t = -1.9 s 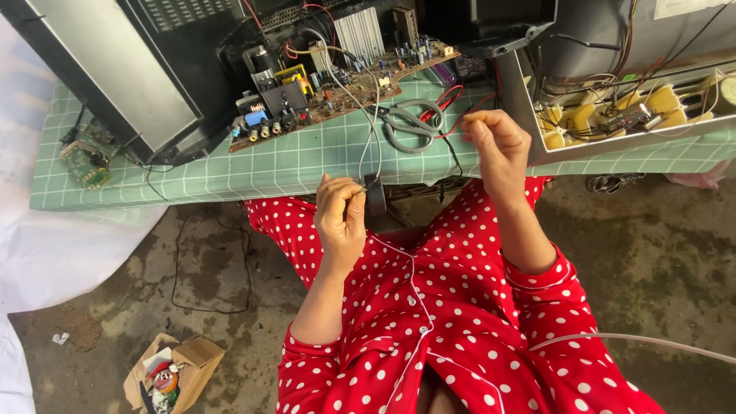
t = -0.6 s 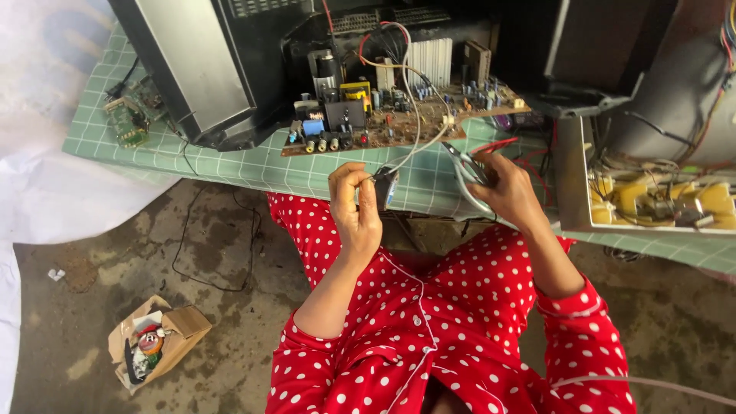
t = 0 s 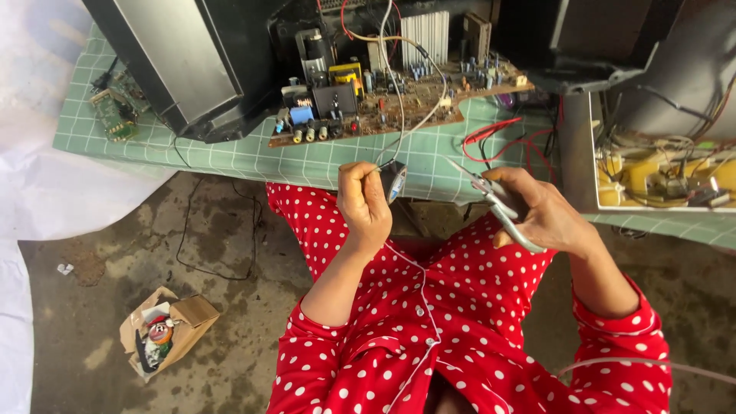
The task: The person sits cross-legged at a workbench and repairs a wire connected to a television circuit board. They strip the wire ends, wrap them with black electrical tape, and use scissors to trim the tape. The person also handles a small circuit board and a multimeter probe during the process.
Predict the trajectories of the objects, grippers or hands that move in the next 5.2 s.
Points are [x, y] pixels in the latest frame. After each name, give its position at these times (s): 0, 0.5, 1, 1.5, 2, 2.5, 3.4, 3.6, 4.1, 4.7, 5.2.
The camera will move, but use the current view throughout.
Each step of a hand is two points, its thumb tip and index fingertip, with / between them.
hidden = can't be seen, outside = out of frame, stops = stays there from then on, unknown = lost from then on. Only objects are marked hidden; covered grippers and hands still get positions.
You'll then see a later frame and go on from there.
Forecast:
gray-handled scissors: [495, 201] [478, 210] [486, 205] [472, 202] [470, 198] [472, 197] [464, 135] [460, 137] [481, 140] stops
roll of black electrical tape: [394, 181] [397, 194] [401, 196] [399, 200] [398, 200] [398, 199] [396, 203] [395, 202] [396, 200] [427, 157] [430, 152]
spliced gray wires: [385, 162] [394, 172] [399, 173] [398, 175] [397, 176] [398, 175] [389, 177] [387, 178] [388, 176] [387, 179] [394, 180]
left hand: [371, 172]/[378, 170] [380, 183]/[386, 182] [383, 185]/[389, 182] [385, 186]/[391, 183] [385, 186]/[391, 183] [386, 187]/[391, 184] [375, 189]/[383, 189] [375, 188]/[381, 189] [375, 188]/[381, 187] [377, 190]/[380, 189] [386, 194]/[388, 192]
right hand: [493, 249]/[490, 180] [480, 262]/[478, 176] [486, 255]/[484, 170] [478, 244]/[470, 171] [478, 232]/[471, 164] [484, 226]/[468, 166] [471, 151]/[471, 118] [466, 153]/[468, 125] [403, 199]/[397, 178] [432, 154]/[437, 141] [400, 188]/[401, 187]

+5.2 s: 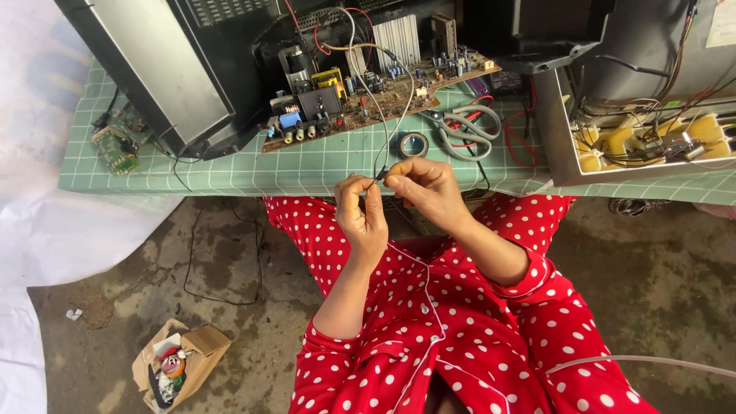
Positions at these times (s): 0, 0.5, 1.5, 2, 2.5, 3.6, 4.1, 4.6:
spliced gray wires: [382, 173] [381, 174] [386, 181] [391, 179] [399, 179] [402, 179] [408, 177] [387, 178]
left hand: [374, 185]/[376, 184] [376, 187]/[379, 188] [382, 189]/[385, 192] [387, 189]/[386, 188] [402, 190]/[401, 188] [405, 192]/[402, 189] [407, 190]/[402, 188] [381, 190]/[381, 192]
right hand: [389, 181]/[390, 180] [383, 174]/[386, 178] [398, 183]/[392, 181] [401, 180]/[398, 181] [404, 181]/[398, 183] [418, 174]/[403, 179] [409, 186]/[405, 184] [432, 152]/[430, 143]

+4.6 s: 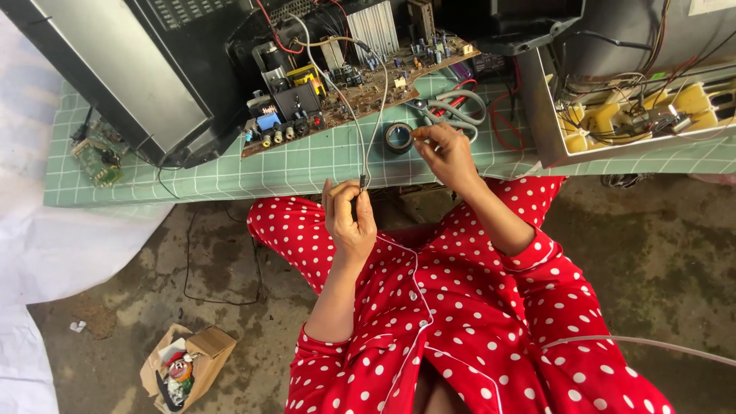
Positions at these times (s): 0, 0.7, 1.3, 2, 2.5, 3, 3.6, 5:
roll of black electrical tape: [398, 137] [393, 170] [384, 200] [390, 205] [395, 205] [396, 222] [392, 217] [377, 195]
left hand: [363, 189]/[364, 190] [367, 202]/[362, 188] [394, 212]/[386, 200] [402, 217]/[392, 208] [407, 216]/[397, 206] [401, 222]/[396, 209] [390, 215]/[390, 210] [353, 196]/[355, 191]
right hand: [416, 144]/[413, 136] [404, 184]/[405, 176] [399, 218]/[396, 204] [399, 197]/[400, 199] [400, 220]/[401, 223] [404, 210]/[411, 183] [393, 220]/[392, 204] [364, 184]/[372, 187]

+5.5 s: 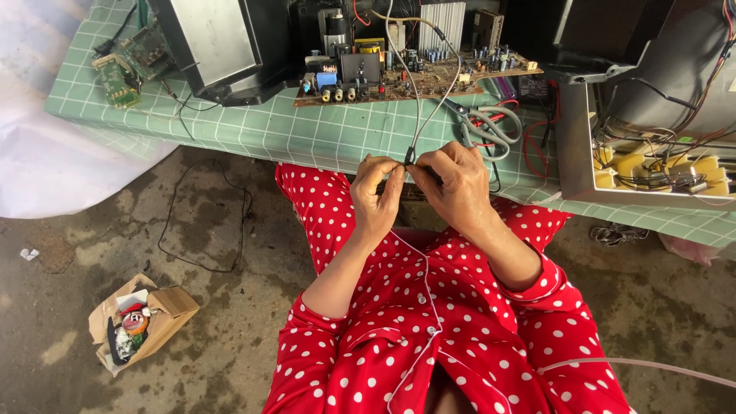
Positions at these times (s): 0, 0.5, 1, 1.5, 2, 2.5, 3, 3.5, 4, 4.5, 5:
roll of black electrical tape: [430, 175] [437, 173] [438, 167] [439, 143] [418, 139] [395, 145] [409, 155] [406, 158] [405, 170] [395, 171] [397, 169]
spliced gray wires: [409, 155] [413, 156] [420, 159] [417, 157] [415, 160] [410, 155] [418, 154] [425, 151] [425, 152] [420, 158] [423, 158]
left hand: [402, 167]/[404, 169] [403, 165]/[407, 173] [409, 169]/[411, 176] [405, 173]/[411, 177] [406, 172]/[412, 175] [403, 173]/[409, 168] [415, 187]/[417, 167] [421, 173]/[403, 153] [422, 172]/[415, 152] [416, 169]/[417, 164] [419, 171]/[419, 166]
right hand: [413, 163]/[420, 167] [414, 167]/[430, 159] [417, 165]/[428, 153] [414, 165]/[427, 167] [419, 160]/[443, 147] [412, 168]/[412, 149] [417, 165]/[427, 158] [424, 163]/[430, 163] [430, 161]/[433, 162] [431, 163]/[432, 159] [436, 160]/[436, 161]

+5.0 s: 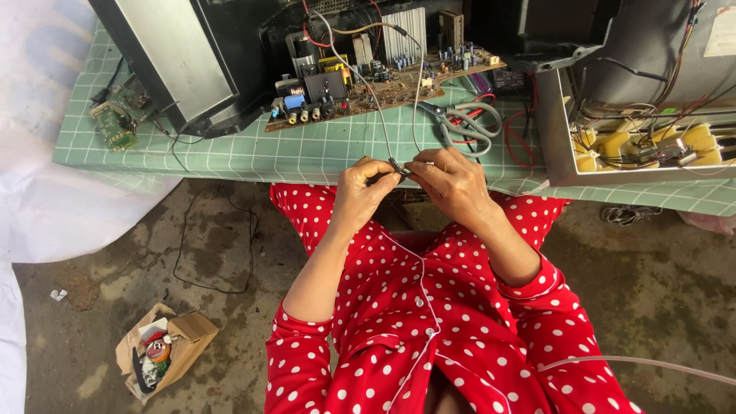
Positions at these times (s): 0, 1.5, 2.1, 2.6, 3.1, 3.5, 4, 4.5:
roll of black electrical tape: [377, 179] [400, 197] [399, 199] [398, 199] [393, 192] [399, 201] [387, 206] [390, 195]
left hand: [398, 179]/[398, 174] [406, 181]/[404, 180] [400, 175]/[399, 181] [400, 181]/[400, 186] [407, 198]/[404, 184] [404, 197]/[403, 191] [392, 187]/[396, 192] [404, 204]/[401, 194]
right hand: [411, 167]/[411, 167] [414, 165]/[418, 167] [411, 167]/[410, 169] [411, 174]/[409, 172] [408, 171]/[408, 170] [409, 168]/[413, 168] [466, 138]/[463, 130] [467, 134]/[470, 110]

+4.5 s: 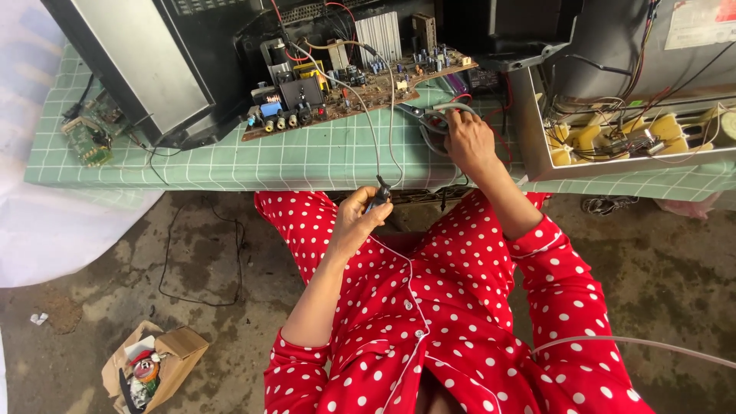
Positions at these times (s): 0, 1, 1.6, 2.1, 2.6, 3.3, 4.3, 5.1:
gray-handled scissors: [437, 122] [453, 231] [434, 231] [432, 230] [432, 230] [428, 180] [414, 144] [416, 149]
roll of black electrical tape: [377, 200] [370, 209] [371, 211] [373, 214] [374, 217] [376, 215] [376, 219] [368, 241]
spliced gray wires: [383, 183] [379, 186] [378, 189] [381, 192] [380, 193] [372, 153] stops
left hand: [392, 208]/[388, 199] [388, 211]/[386, 206] [385, 218]/[385, 214] [389, 221]/[388, 217] [391, 222]/[390, 217] [391, 221]/[390, 214] [391, 227]/[389, 210] [356, 214]/[395, 201]
right hand: [451, 136]/[452, 113] [467, 268]/[435, 219] [447, 267]/[417, 217] [439, 262]/[413, 217] [430, 247]/[414, 216] [433, 198]/[427, 161] [419, 161]/[419, 135] [391, 234]/[382, 226]

